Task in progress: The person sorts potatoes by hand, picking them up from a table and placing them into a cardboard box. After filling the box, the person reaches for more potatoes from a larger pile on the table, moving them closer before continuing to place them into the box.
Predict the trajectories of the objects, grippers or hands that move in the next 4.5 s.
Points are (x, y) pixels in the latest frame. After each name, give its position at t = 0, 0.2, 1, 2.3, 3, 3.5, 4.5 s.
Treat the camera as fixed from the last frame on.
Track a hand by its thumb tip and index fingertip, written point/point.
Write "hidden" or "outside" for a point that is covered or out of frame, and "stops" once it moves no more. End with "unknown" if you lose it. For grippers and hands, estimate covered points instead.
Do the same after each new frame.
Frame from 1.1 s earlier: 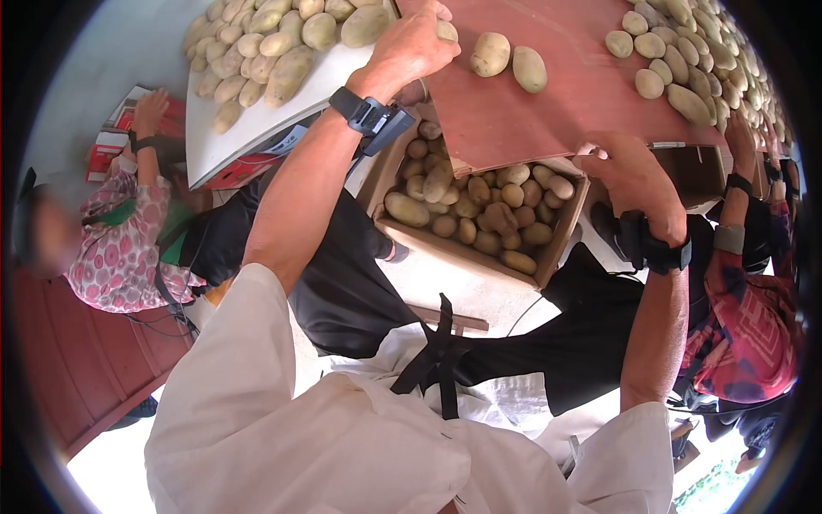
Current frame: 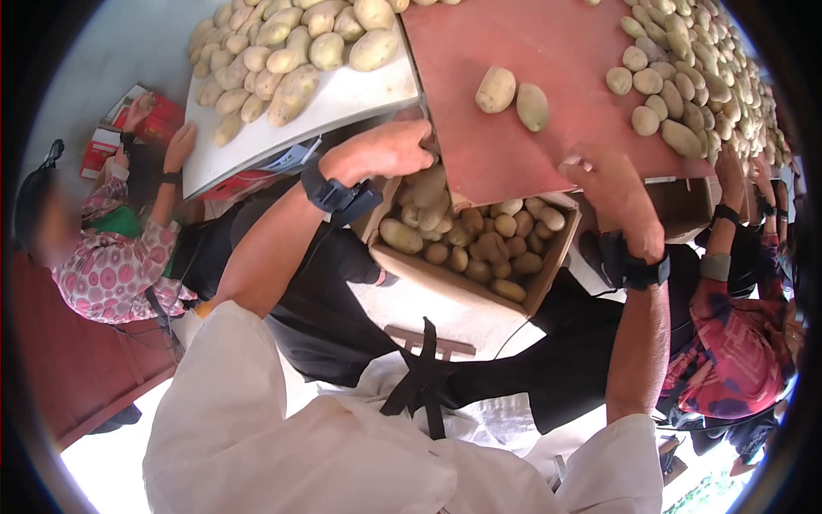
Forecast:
plump tan potato: (496, 90) (496, 90) (500, 90) (512, 109) (517, 203) (515, 266) (477, 276)
left hand: (428, 159)/(427, 138) (427, 148)/(425, 141) (501, 107)/(501, 70) (481, 158)/(490, 134) (524, 268)/(539, 238) (511, 315)/(523, 289) (468, 325)/(484, 303)
right hand: (570, 166)/(569, 162) (575, 152)/(576, 125) (574, 148)/(571, 111) (508, 120)/(513, 84) (526, 147)/(528, 110) stops

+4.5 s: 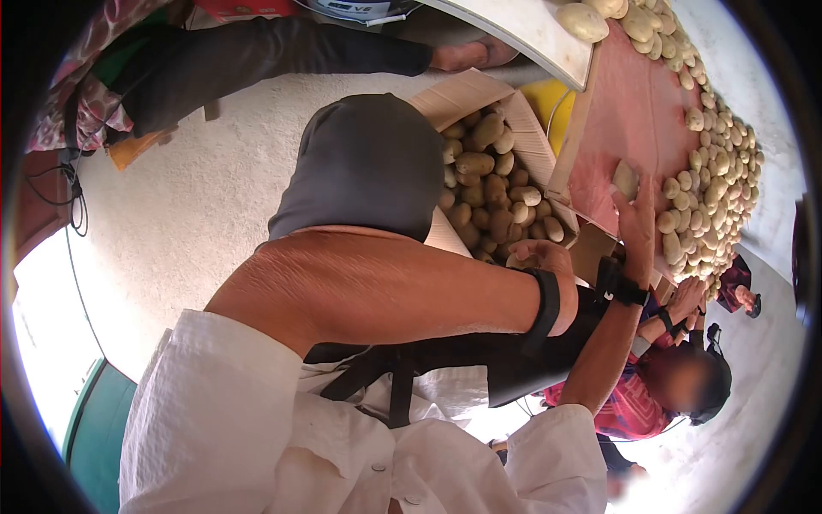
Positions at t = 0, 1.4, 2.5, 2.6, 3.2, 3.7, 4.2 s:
greenish oval potato: (625, 179) (625, 179) (624, 179) (617, 180) (608, 231) (648, 204) (674, 161)
left hand: (503, 303)/(514, 285) (498, 261)/(516, 243) (497, 285)/(501, 274) (489, 291)/(494, 280) (500, 215)/(491, 210) (555, 186)/(542, 159) (510, 189)/(497, 170)
right hand: (616, 189)/(633, 164) (613, 182)/(632, 160) (610, 184)/(629, 164) (604, 186)/(622, 164) (591, 240)/(604, 207) (629, 199)/(646, 185) (652, 213)/(662, 205)

